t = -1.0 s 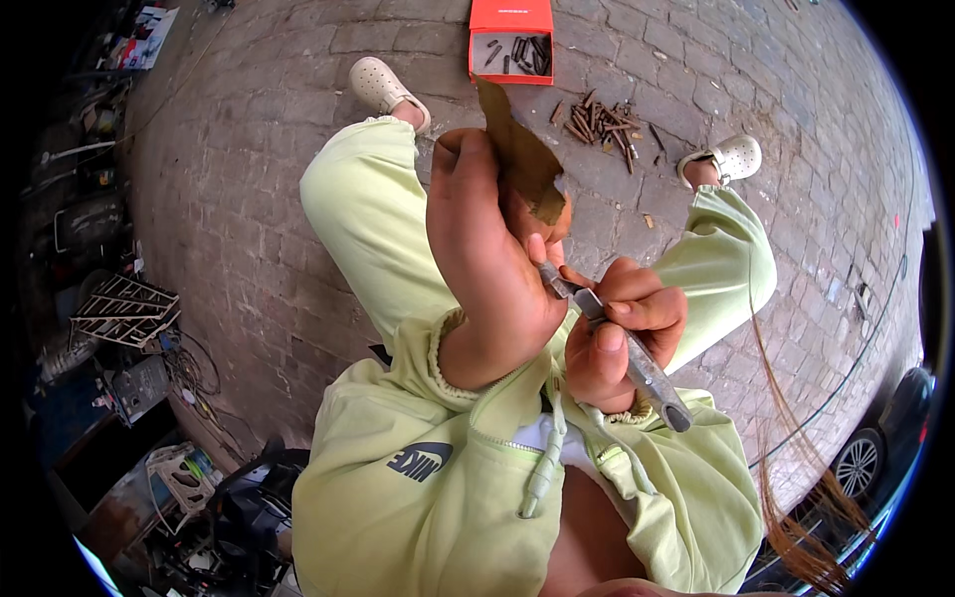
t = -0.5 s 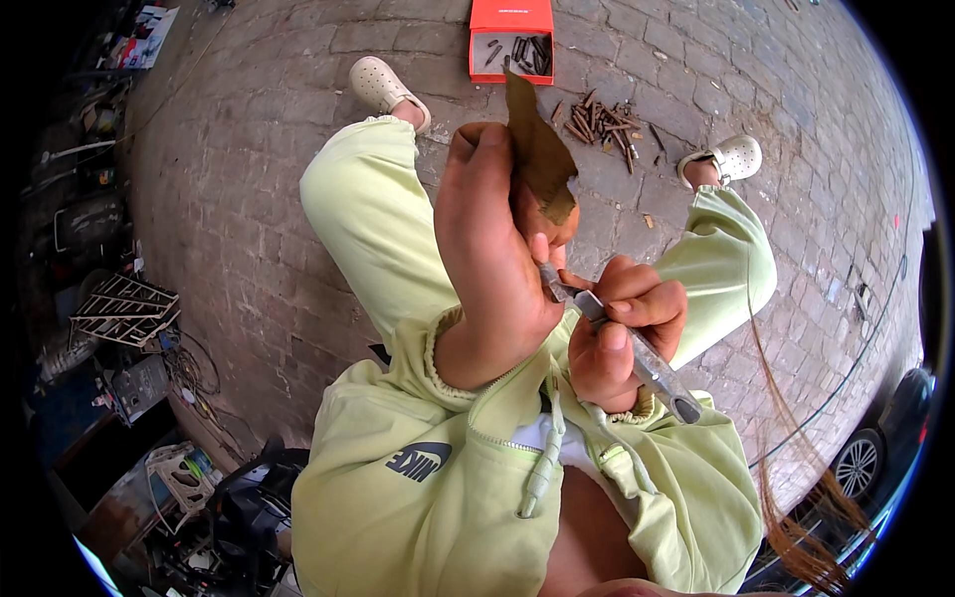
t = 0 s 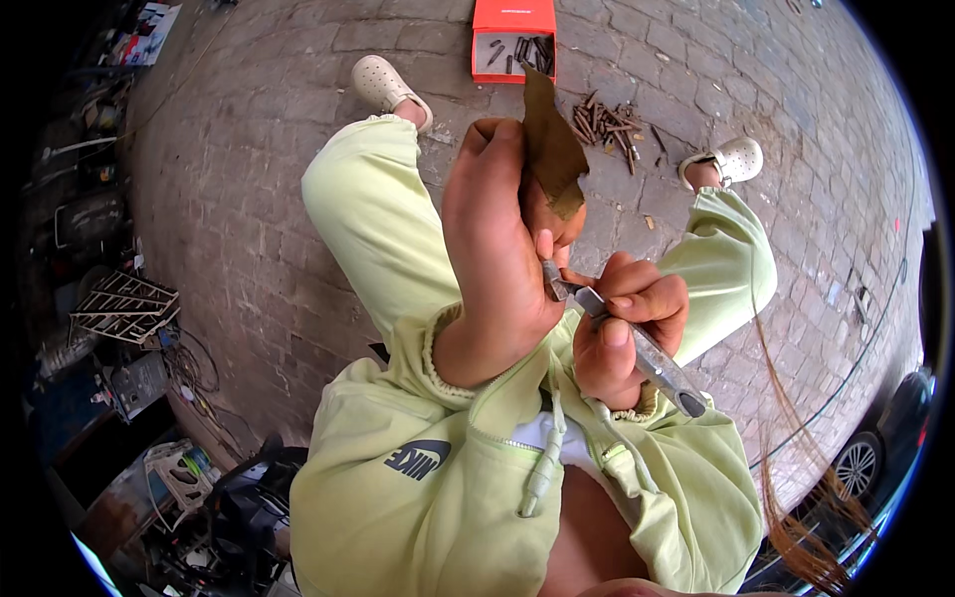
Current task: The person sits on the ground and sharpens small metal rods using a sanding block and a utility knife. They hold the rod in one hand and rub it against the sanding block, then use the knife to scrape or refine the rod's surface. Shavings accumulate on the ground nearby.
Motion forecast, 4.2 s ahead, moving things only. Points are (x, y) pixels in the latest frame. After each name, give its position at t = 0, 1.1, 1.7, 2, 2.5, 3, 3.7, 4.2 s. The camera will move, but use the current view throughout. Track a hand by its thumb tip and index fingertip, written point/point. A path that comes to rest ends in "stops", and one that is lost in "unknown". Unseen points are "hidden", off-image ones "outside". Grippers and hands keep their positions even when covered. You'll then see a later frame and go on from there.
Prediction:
piece of sandpaper, grey with tan back: (552, 145) (522, 132) (519, 135) (514, 136) (511, 140) (479, 128) (550, 180) (644, 208)
small metal rod: (552, 275) (542, 270) (540, 272) (540, 269) (536, 273) (519, 244) (537, 212) (547, 194)
silver utility knife: (648, 355) (654, 365) (648, 365) (648, 366) (648, 363) (679, 291) (625, 141) (625, 141)
left hand: (513, 135)/(533, 178) (534, 138)/(568, 134) (530, 138)/(565, 139) (526, 137)/(562, 135) (522, 143)/(560, 138) (504, 122)/(527, 127) (530, 158)/(529, 171) (541, 166)/(559, 143)
right hand: (604, 326)/(624, 306) (598, 344)/(627, 318) (596, 346)/(623, 319) (604, 344)/(622, 320) (592, 346)/(620, 321) (707, 279)/(664, 273) (612, 176)/(589, 166) (629, 220)/(609, 201)

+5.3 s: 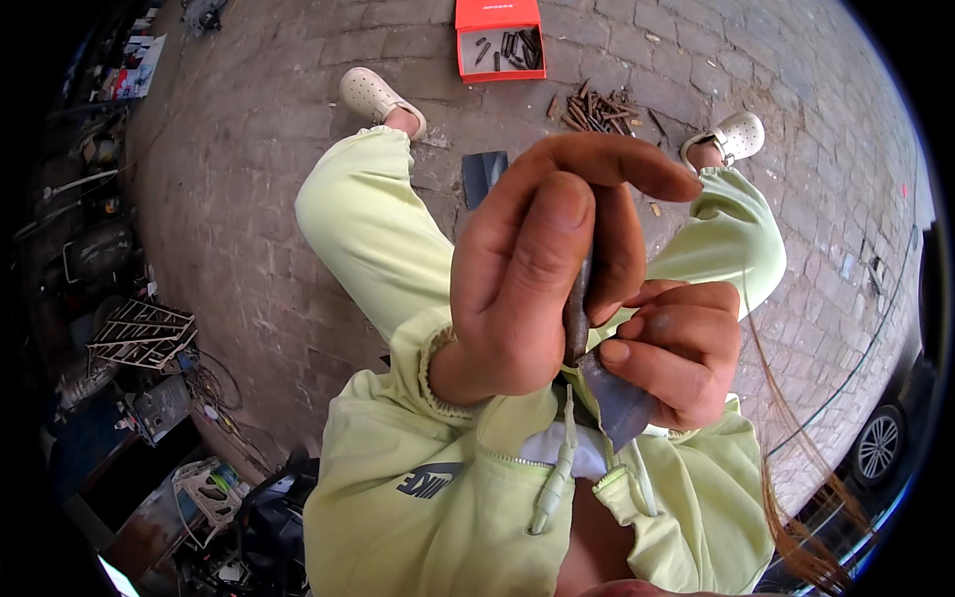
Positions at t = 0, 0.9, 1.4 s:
piece of sandpaper, grey with tan back: (616, 400) (562, 363) hidden
small metal rod: (577, 298) (534, 265) (511, 436)
left hand: (534, 171)/(654, 176) (456, 189)/(576, 195) (453, 411)/(526, 399)
right hand: (591, 357)/(611, 349) (563, 345)/(570, 317) (552, 439)/(591, 431)

